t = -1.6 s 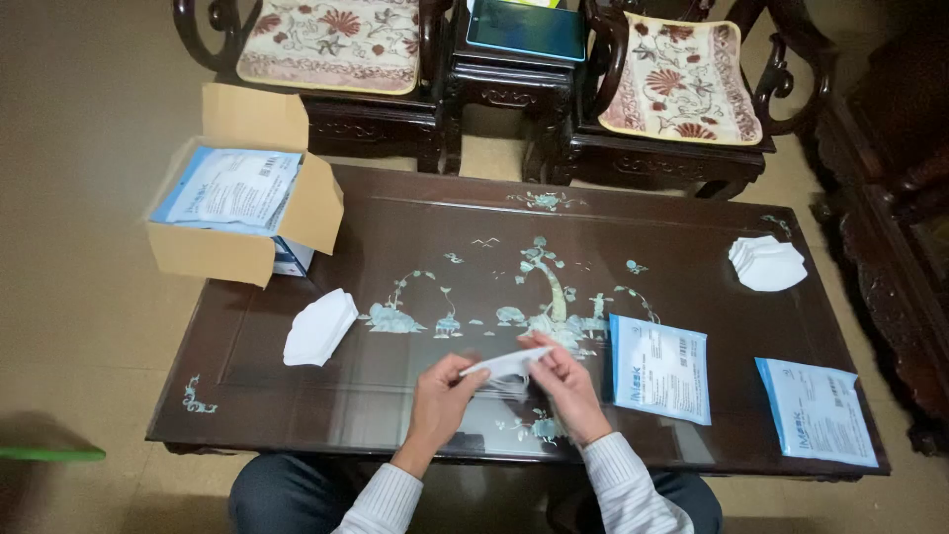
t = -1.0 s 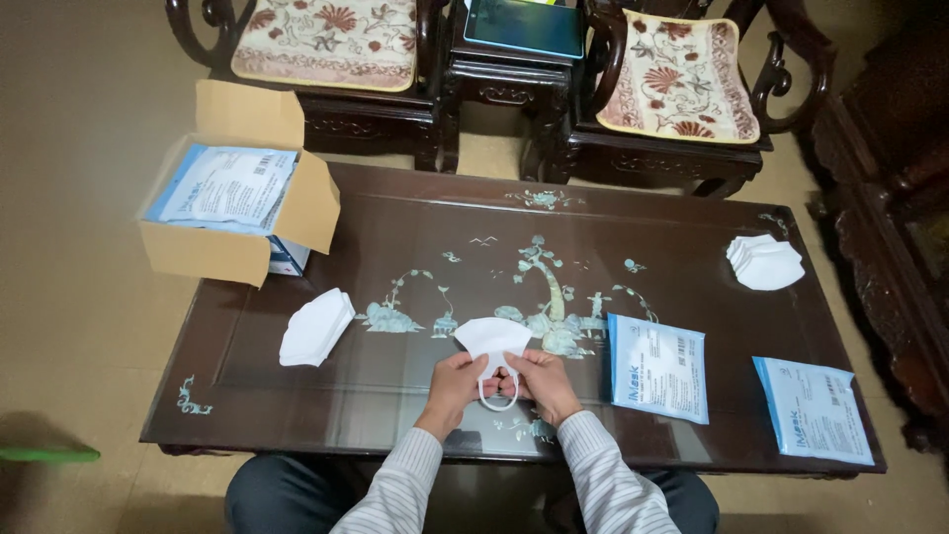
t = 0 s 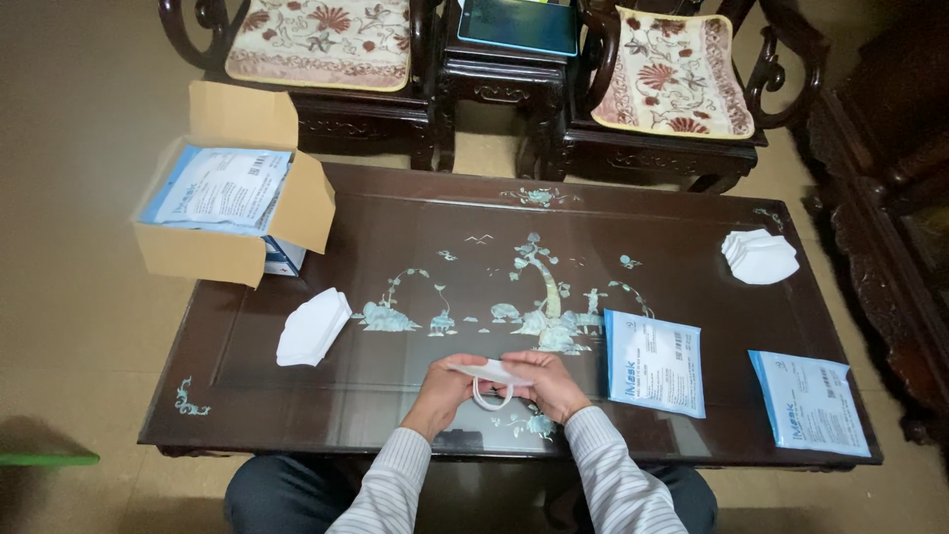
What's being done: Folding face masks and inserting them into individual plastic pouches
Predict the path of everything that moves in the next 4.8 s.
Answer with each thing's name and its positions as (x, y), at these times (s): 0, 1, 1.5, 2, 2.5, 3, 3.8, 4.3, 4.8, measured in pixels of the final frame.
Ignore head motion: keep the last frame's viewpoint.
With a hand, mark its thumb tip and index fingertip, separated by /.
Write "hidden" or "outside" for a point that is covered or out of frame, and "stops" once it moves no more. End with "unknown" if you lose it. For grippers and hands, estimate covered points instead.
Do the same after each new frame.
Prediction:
blue and white plastic mask pouch: (654, 363) (657, 362) (558, 351) (528, 358) (520, 362) (521, 361) (522, 362) (519, 363) (531, 362)
left hand: (483, 368)/(487, 362) (489, 356)/(483, 351) (506, 368)/(501, 369) (473, 350)/(475, 370) (520, 353)/(514, 355) (515, 366)/(503, 374) (505, 365)/(503, 367) (504, 361)/(500, 359) (450, 356)/(445, 345)
right hand: (503, 365)/(499, 358) (607, 363)/(627, 356) (538, 366)/(540, 367) (497, 381)/(499, 374) (518, 365)/(530, 332) (518, 367)/(529, 332) (516, 368)/(527, 335) (515, 368)/(524, 338) (512, 367)/(534, 335)

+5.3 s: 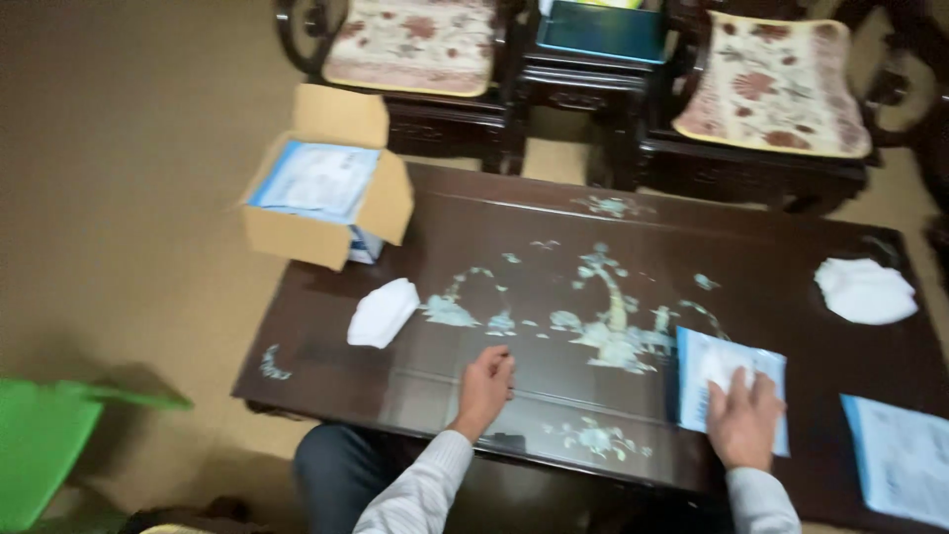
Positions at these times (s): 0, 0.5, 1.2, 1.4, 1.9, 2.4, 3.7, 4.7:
blue and white plastic mask pouch: (731, 389) (726, 389) (724, 387) (724, 387) (725, 387) (725, 387) (725, 387) (633, 370)
white folded face mask: (381, 313) (383, 309) (384, 307) (443, 323) (541, 337) (540, 340) (532, 362) (561, 381)
left hand: (510, 360)/(511, 352) (382, 332)/(360, 314) (381, 326)/(358, 304) (426, 332)/(426, 331) (546, 357)/(540, 354) (538, 353)/(538, 352) (539, 351)/(531, 352) (566, 371)/(563, 371)
right hand: (712, 387)/(740, 369) (710, 385)/(732, 370) (710, 387)/(747, 372) (704, 390)/(728, 368) (558, 352)/(555, 354) (550, 358)/(550, 354) (573, 361)/(576, 354) (612, 383)/(612, 384)

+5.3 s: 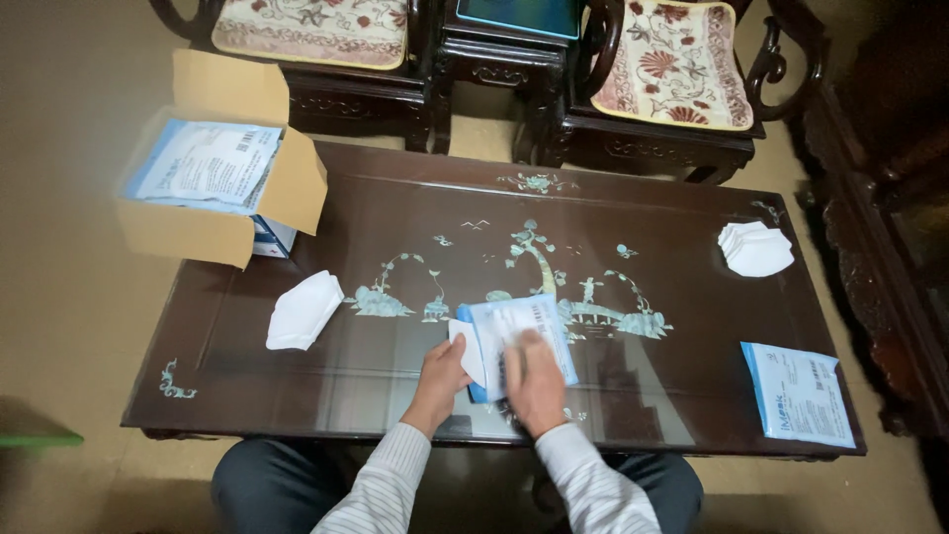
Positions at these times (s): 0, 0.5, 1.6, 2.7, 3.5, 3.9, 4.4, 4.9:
blue and white plastic mask pouch: (517, 344) (514, 343) (515, 344) (610, 340) (623, 339) stops
white folded face mask: (302, 311) (302, 311) (302, 311) (302, 311) (307, 303) (308, 301) (389, 307) (447, 324)
white folded face mask: hidden hidden hidden hidden hidden hidden (353, 307) (471, 343)
left hand: (466, 332)/(472, 340) (521, 330)/(507, 334) (499, 347)/(494, 347) (448, 334)/(445, 329) (306, 326)/(290, 312) (307, 330)/(272, 298) (381, 324)/(373, 338) (443, 326)/(438, 319)
right hand: (506, 350)/(514, 340) (518, 349)/(530, 318) (509, 353)/(519, 321) (594, 345)/(613, 318) (608, 342)/(625, 320) stops

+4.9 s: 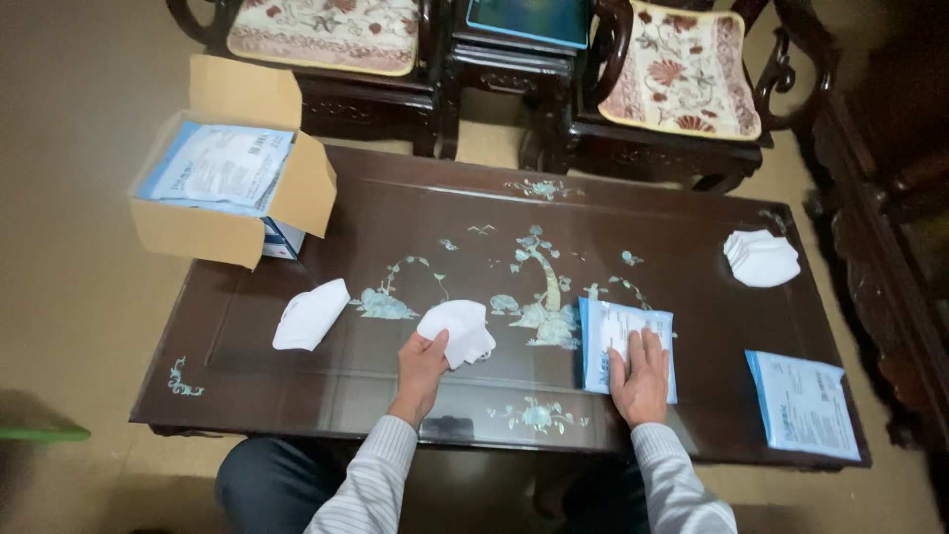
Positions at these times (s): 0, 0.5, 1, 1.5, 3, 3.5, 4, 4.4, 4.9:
blue and white plastic mask pouch: (627, 349) (627, 349) (627, 349) (627, 349) (627, 349) (628, 350) (547, 344) (524, 356) (527, 357)
white folded face mask: (452, 328) (418, 306) (503, 347) (530, 341) (477, 349) (481, 351) (494, 360) (471, 352) hidden
white folded face mask: (476, 347) (401, 275) stops
left hand: (449, 330)/(444, 323) (405, 310)/(409, 302) (486, 341)/(487, 337) (452, 313)/(443, 308) (483, 337)/(477, 343) (485, 340)/(481, 343) (499, 355)/(496, 358) (476, 347)/(476, 353) (530, 348)/(523, 353)
right hand: (611, 352)/(632, 333) (612, 351)/(633, 332) (540, 343)/(532, 340) (546, 333)/(539, 338) (540, 334)/(549, 327) (582, 352)/(601, 343) (530, 359)/(530, 359) (500, 367)/(502, 359) (528, 358)/(540, 330)

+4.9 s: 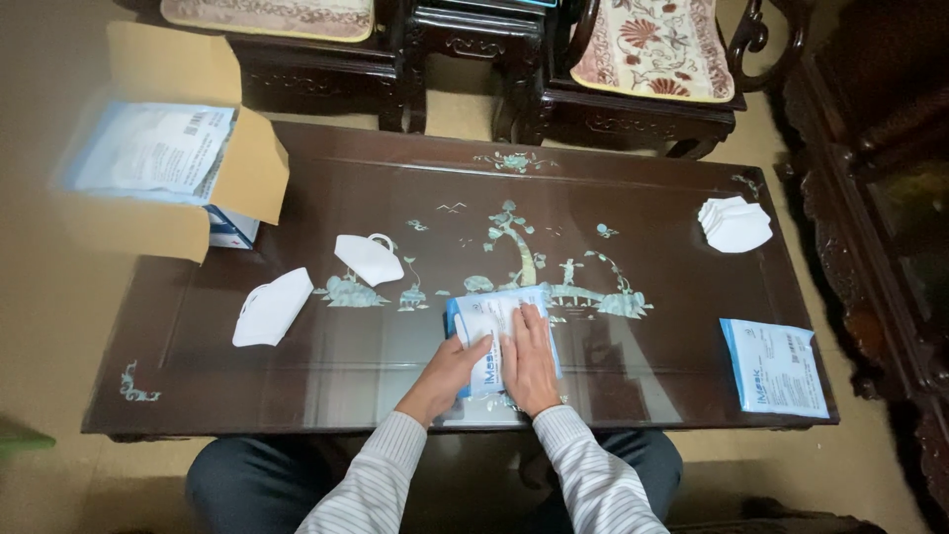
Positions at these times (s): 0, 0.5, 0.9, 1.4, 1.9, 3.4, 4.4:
blue and white plastic mask pouch: (503, 340) (504, 339) (502, 339) (499, 340) (602, 325) stops
white folded face mask: (368, 260) (368, 260) (368, 260) (368, 260) (370, 258) (461, 309) (464, 316)
left hand: (504, 332)/(498, 336) (493, 340)/(481, 352) (484, 342)/(479, 341) (466, 331)/(455, 327) (370, 286)/(356, 269) (452, 317)/(448, 320) (454, 337)/(454, 332)
right hand: (504, 340)/(515, 311) (502, 341)/(513, 310) (496, 345)/(507, 311) (484, 347)/(499, 312) (583, 325)/(604, 301) (470, 321)/(471, 329) (473, 338)/(468, 333)

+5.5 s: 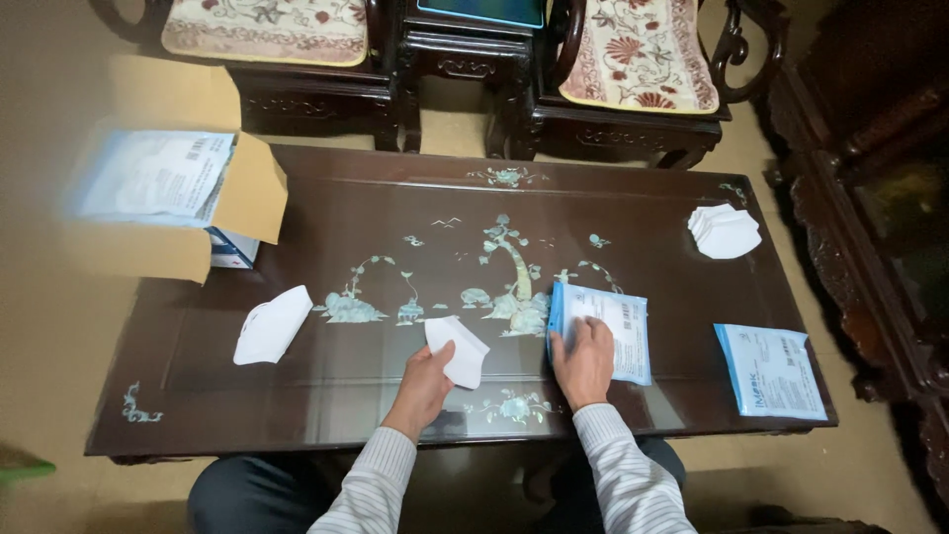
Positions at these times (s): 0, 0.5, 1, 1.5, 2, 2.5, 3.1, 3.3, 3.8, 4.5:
blue and white plastic mask pouch: (601, 332) (531, 333) (501, 346) (495, 349) (495, 347) (498, 350) (499, 352) (505, 350) (601, 334) (598, 335)
white folded face mask: (458, 350) (484, 359) (460, 349) hidden hidden hidden hidden hidden hidden hidden
left hand: (455, 340)/(458, 340) (487, 357)/(483, 358) (468, 360)/(469, 369) (495, 331)/(493, 337) (484, 352)/(477, 361) (484, 348)/(484, 349) (445, 346)/(435, 342) (444, 343)/(437, 339) (277, 339)/(250, 322) (269, 325)/(264, 322)
right hand: (552, 335)/(576, 321) (516, 351)/(517, 357) (475, 365)/(479, 369) (501, 348)/(516, 314) (499, 352)/(510, 316) (493, 355)/(502, 320) (486, 359)/(495, 324) (497, 355)/(501, 326) (590, 338)/(600, 311) (582, 339)/(607, 308)

